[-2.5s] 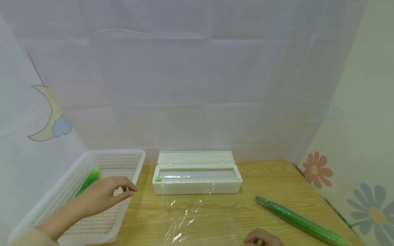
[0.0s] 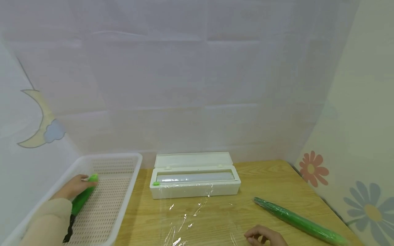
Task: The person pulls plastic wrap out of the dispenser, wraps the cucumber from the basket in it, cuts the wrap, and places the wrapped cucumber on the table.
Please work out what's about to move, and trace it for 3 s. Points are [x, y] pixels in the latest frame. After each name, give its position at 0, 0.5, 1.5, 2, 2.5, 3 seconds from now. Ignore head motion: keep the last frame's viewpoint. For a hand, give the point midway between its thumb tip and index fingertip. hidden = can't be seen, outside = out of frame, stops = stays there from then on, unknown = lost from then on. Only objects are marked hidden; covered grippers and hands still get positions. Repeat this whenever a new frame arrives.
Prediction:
green cucumber: [79, 202] [83, 206] [86, 197] [86, 188] [90, 183] hidden
left hand: [94, 180] [97, 192] [100, 182] [103, 174] [110, 170] unknown

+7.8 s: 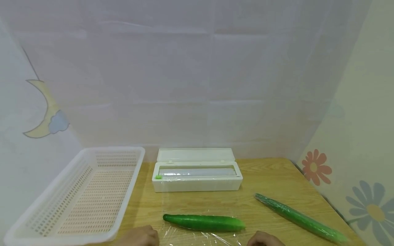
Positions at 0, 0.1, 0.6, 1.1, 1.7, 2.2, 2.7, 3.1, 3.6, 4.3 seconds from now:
left hand: outside outside outside outside [158, 233] [165, 214] [168, 205] [169, 211] [174, 211] [175, 221]
right hand: outside outside outside outside [252, 231] [251, 218] [249, 218] [250, 217] [244, 215] [240, 227]

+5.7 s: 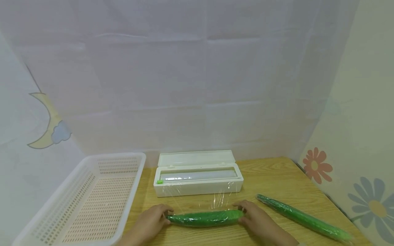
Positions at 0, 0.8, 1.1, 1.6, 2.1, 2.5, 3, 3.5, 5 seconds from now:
green cucumber: [206, 219] [205, 215] [206, 215] [206, 213] [205, 212] [205, 211] [205, 207] [204, 206] [204, 211]
clear plastic wrap sheet: [203, 204] [204, 203] [206, 203] [205, 201] [205, 200] [205, 200] [204, 197] [204, 196] [204, 201]
left hand: [176, 220] [176, 219] [176, 218] [175, 217] [176, 215] [175, 218] [176, 214] [176, 212] [171, 204]
right hand: [239, 215] [237, 214] [238, 215] [237, 210] [235, 210] [236, 209] [235, 205] [235, 203] [233, 201]

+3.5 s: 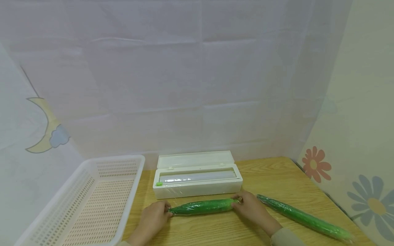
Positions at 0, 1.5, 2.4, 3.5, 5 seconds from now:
clear plastic wrap sheet: [201, 197] [213, 197] stops
left hand: [176, 214] [171, 206] [166, 186] [164, 182] [165, 182]
right hand: [234, 204] [232, 202] [210, 195] [184, 188] [163, 185]

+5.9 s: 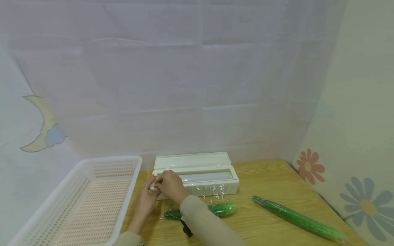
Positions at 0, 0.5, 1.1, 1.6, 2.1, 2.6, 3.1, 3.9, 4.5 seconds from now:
small green slide cutter: [156, 183] [157, 183] [164, 183] [167, 183] [169, 183] [173, 181] [181, 181] [184, 182] [190, 181]
right hand: [158, 186] [160, 187] [165, 186] [168, 186] [169, 186] [174, 185] [182, 184] [186, 184] [192, 184]

